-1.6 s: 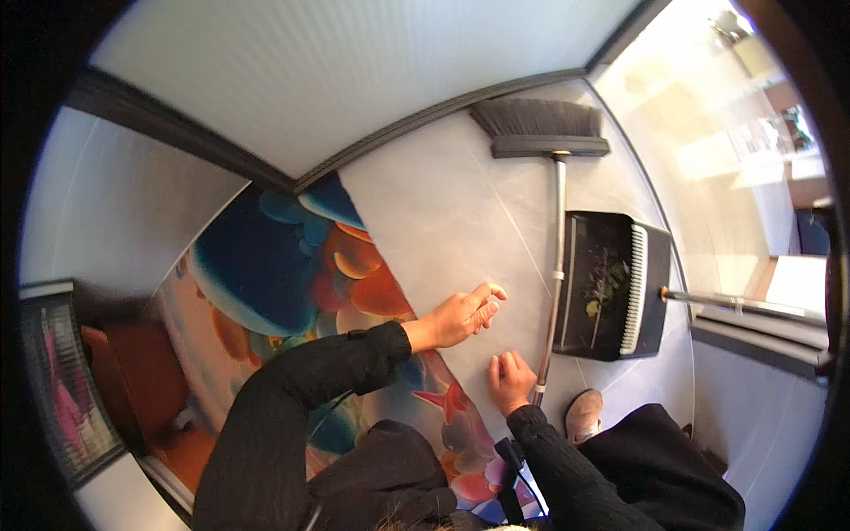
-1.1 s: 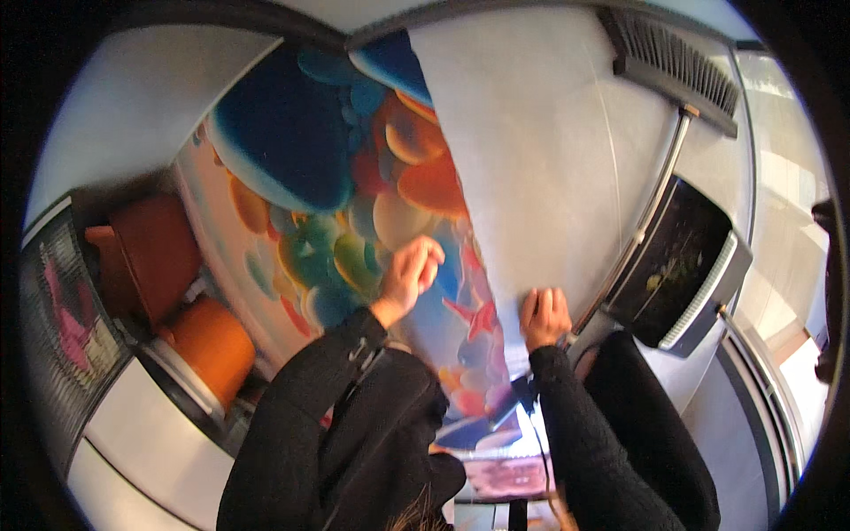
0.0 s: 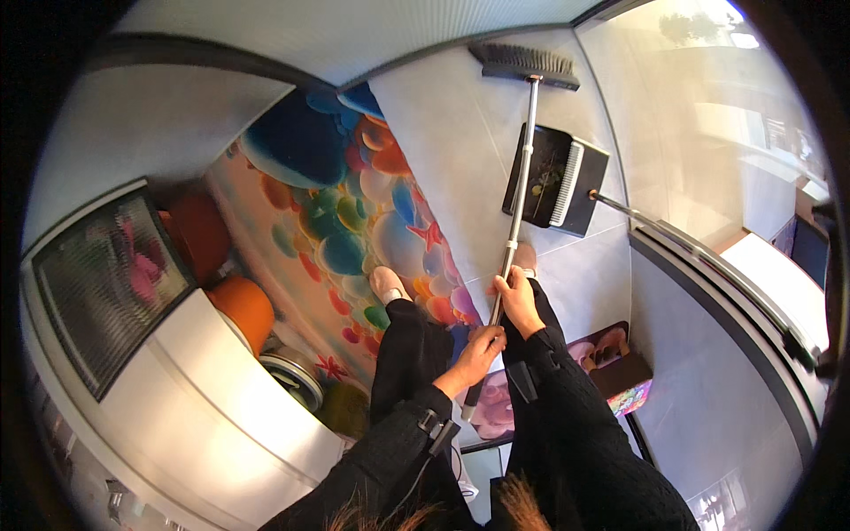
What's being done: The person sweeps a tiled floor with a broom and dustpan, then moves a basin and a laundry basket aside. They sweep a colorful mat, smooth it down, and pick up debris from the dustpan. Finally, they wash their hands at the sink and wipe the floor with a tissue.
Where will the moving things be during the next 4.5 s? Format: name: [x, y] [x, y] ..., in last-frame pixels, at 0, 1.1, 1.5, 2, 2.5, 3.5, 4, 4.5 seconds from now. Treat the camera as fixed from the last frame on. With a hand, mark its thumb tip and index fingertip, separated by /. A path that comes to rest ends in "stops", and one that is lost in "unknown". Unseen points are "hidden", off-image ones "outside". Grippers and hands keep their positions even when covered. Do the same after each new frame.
gray broom with metal handle: [525, 166] [733, 446] [763, 473] [762, 513] [707, 397] [659, 343] hidden hidden
black long-handled dustpan: [556, 181] [611, 212] [613, 219] [607, 222] [601, 223] [587, 221] stops
left hand: [501, 337]/[502, 334] [698, 470]/[676, 491] [753, 476]/[736, 497] [764, 510]/[748, 525] unknown
right hand: [495, 276]/[498, 273] [718, 414]/[719, 361] [698, 422]/[737, 364] [688, 437]/[702, 407] [704, 420]/[712, 406] [669, 394]/[677, 372] outside/[312, 510] outside

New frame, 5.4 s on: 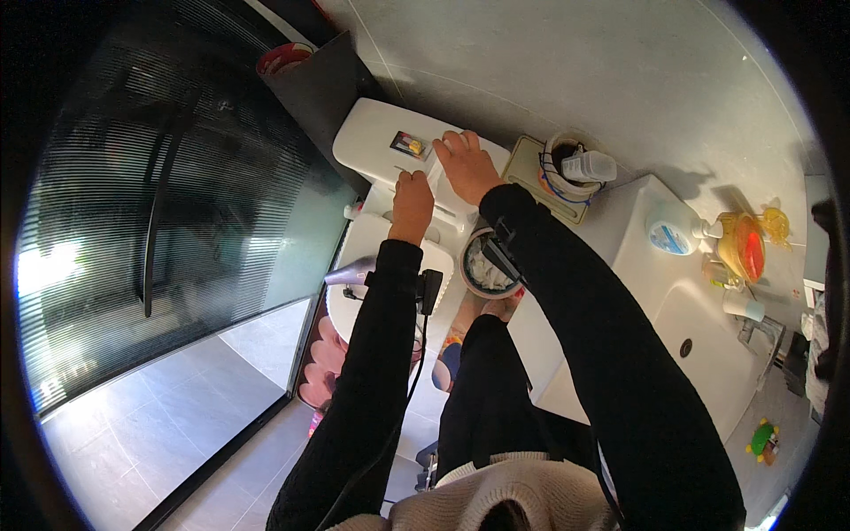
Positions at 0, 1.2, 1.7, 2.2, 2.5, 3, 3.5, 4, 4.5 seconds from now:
white tissue: hidden [667, 409] [665, 513] outside outside outside outside stops
left hand: [422, 188]/[419, 183] [659, 406]/[658, 403] [649, 509]/[666, 506] outside outside outside outside [683, 523]/[679, 525] outside
right hand: [446, 164]/[438, 145] [675, 437]/[684, 416] [654, 528]/[670, 511] outside outside outside outside outside outside

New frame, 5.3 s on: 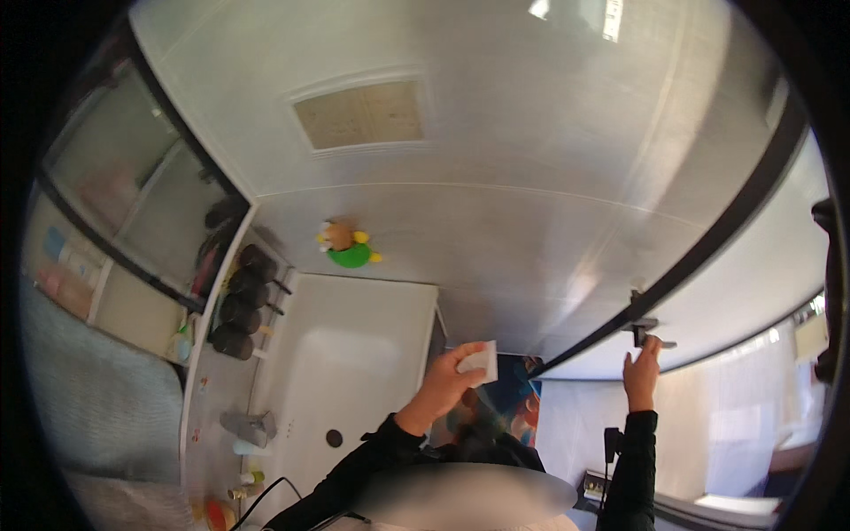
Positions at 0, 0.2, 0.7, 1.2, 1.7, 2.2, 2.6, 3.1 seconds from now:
white tissue: [481, 361] [462, 348] [491, 338] [464, 329] [468, 349] [457, 358] [453, 354] [444, 348]
black-framed ribbed glass door: [724, 299] [736, 277] [711, 376] [663, 416] stops
colorful pebble-print floor mat: [502, 398] [502, 398] [502, 398] [502, 398] [502, 398] [495, 340] [489, 333] [470, 319]
left hand: [482, 371]/[485, 352] [463, 349]/[466, 342] [495, 331]/[500, 327] [461, 324]/[464, 324] [465, 345]/[468, 346] [459, 357]/[460, 358] [454, 353]/[453, 355] [442, 345]/[445, 345]
right hand: [630, 353]/[646, 337] [630, 360]/[645, 344] [645, 448]/[655, 450] [603, 464]/[621, 459] [535, 401]/[537, 397] [498, 343]/[506, 341] [499, 344]/[511, 335] [504, 334]/[505, 333]

